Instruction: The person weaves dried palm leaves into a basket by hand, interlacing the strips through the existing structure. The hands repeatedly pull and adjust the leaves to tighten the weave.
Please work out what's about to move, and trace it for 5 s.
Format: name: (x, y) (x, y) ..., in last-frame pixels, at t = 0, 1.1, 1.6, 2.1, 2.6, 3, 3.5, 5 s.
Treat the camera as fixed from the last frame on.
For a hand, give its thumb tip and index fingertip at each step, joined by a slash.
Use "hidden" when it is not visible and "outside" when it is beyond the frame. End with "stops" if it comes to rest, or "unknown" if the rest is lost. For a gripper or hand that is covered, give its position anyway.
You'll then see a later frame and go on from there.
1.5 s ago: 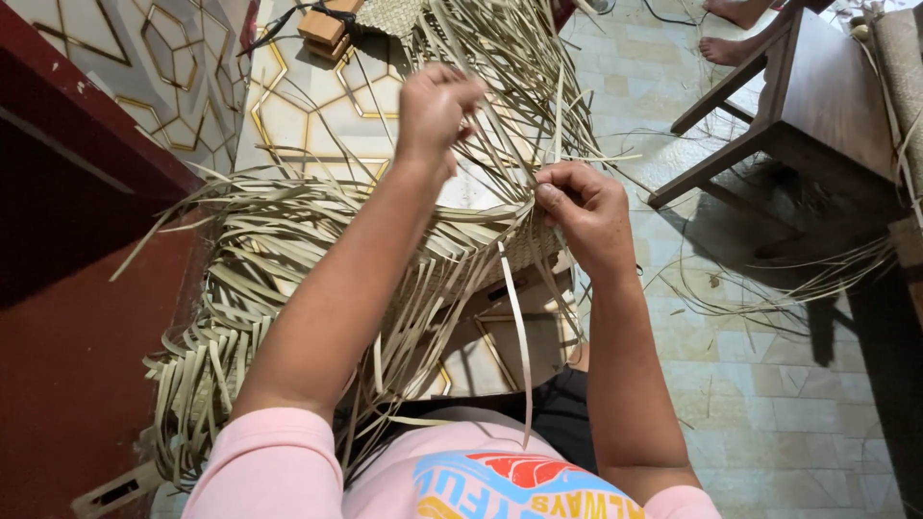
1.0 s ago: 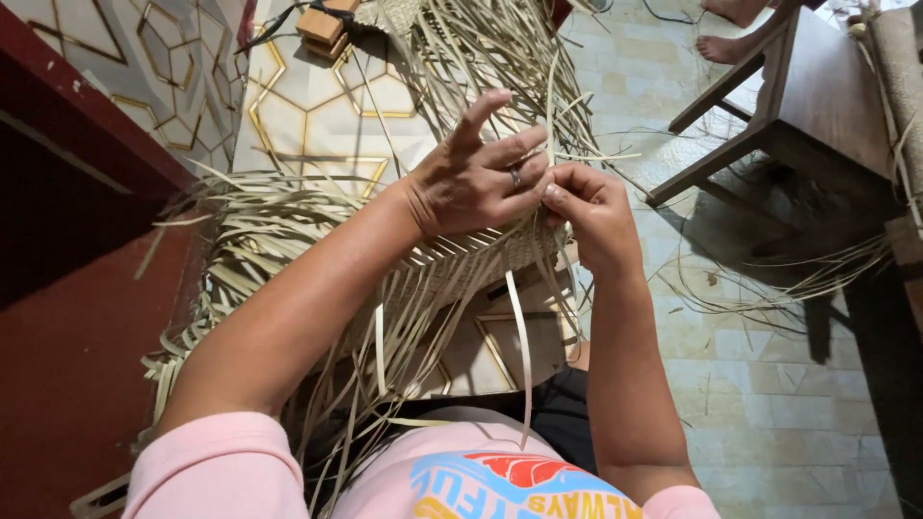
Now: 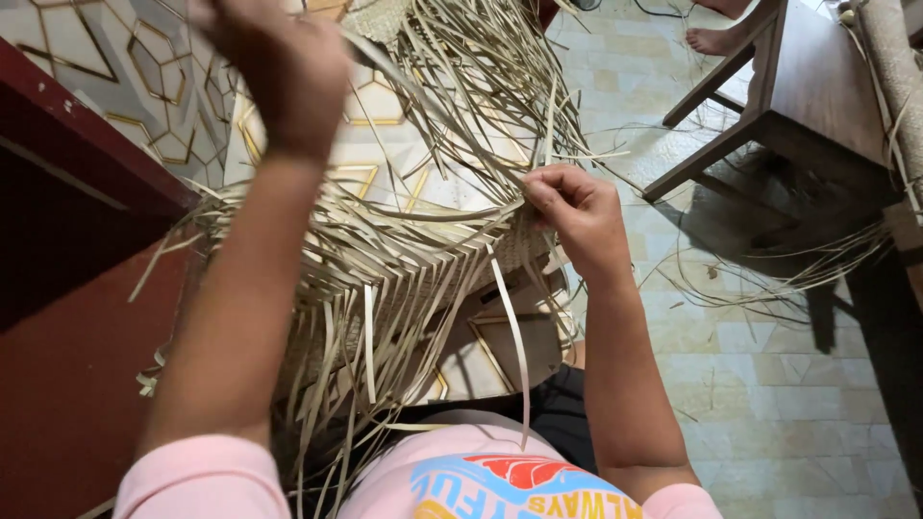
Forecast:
partly woven palm leaf basket: (397, 271) (424, 270) (429, 268) (421, 260) (417, 273) (408, 272) (402, 266) (426, 269)
left hand: (293, 16)/outside (556, 189)/(528, 194) (557, 206)/(547, 204) (567, 86)/(560, 84) (533, 194)/(521, 201) (554, 206)/(533, 196) (557, 199)/(549, 203) (525, 188)/(539, 218)
right hand: (533, 184)/(526, 182) (557, 197)/(572, 188) (564, 170)/(575, 163) (554, 186)/(549, 194) (550, 185)/(544, 195) (555, 204)/(552, 218) (572, 202)/(566, 209) (559, 188)/(564, 182)

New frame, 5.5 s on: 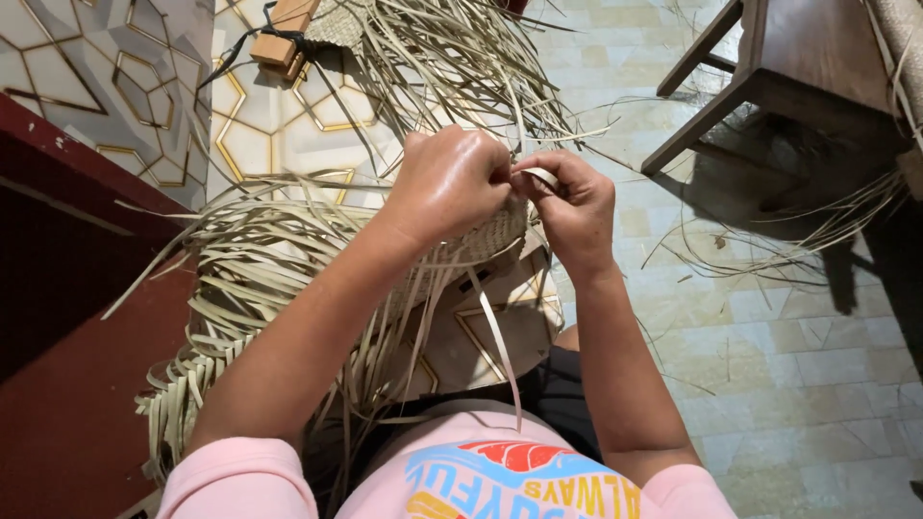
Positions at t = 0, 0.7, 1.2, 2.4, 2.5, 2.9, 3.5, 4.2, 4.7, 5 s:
partly woven palm leaf basket: (389, 262) (385, 263) (382, 261) (376, 256) (370, 257) (373, 257) (397, 263) (376, 251) (403, 264) (401, 266)
left hand: (508, 184)/(504, 201) (508, 196)/(515, 193) (513, 184)/(506, 194) (518, 213)/(514, 199) (510, 196)/(511, 192) (516, 206)/(524, 206) (509, 205)/(520, 213) (489, 180)/(508, 196) (545, 70)/(538, 96) unknown
right hand: (512, 169)/(519, 162) (516, 162)/(519, 162) (514, 213)/(520, 216) (546, 200)/(546, 203) (566, 192)/(566, 197) (526, 162)/(536, 175) (520, 223)/(530, 235) (592, 224)/(630, 151) (552, 283)/(537, 263) (535, 197)/(526, 192)

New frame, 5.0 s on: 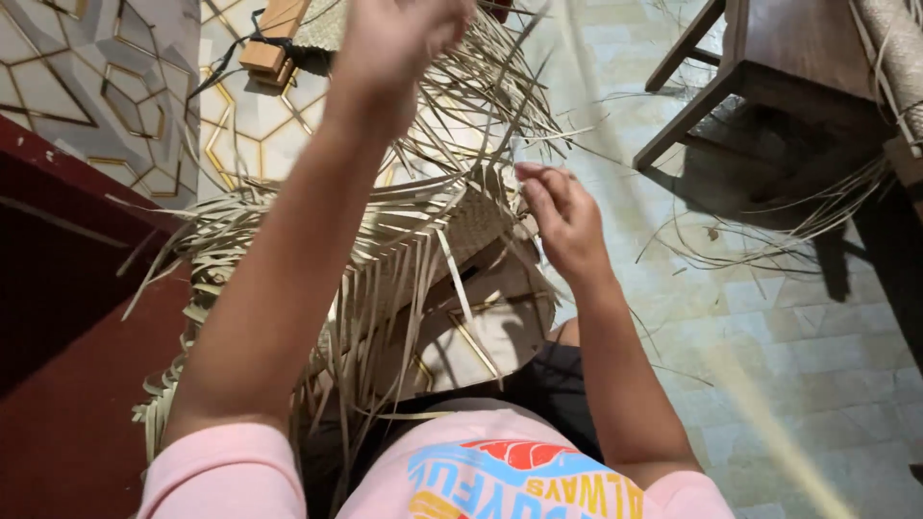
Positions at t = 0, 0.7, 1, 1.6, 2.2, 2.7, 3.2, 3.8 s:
right hand: (521, 189)/(511, 184) (496, 167)/(496, 179) (495, 172)/(491, 175) (499, 183)/(504, 185) (515, 172)/(509, 177) (515, 175)/(509, 184) (496, 165)/(503, 168) (498, 194)/(510, 174)

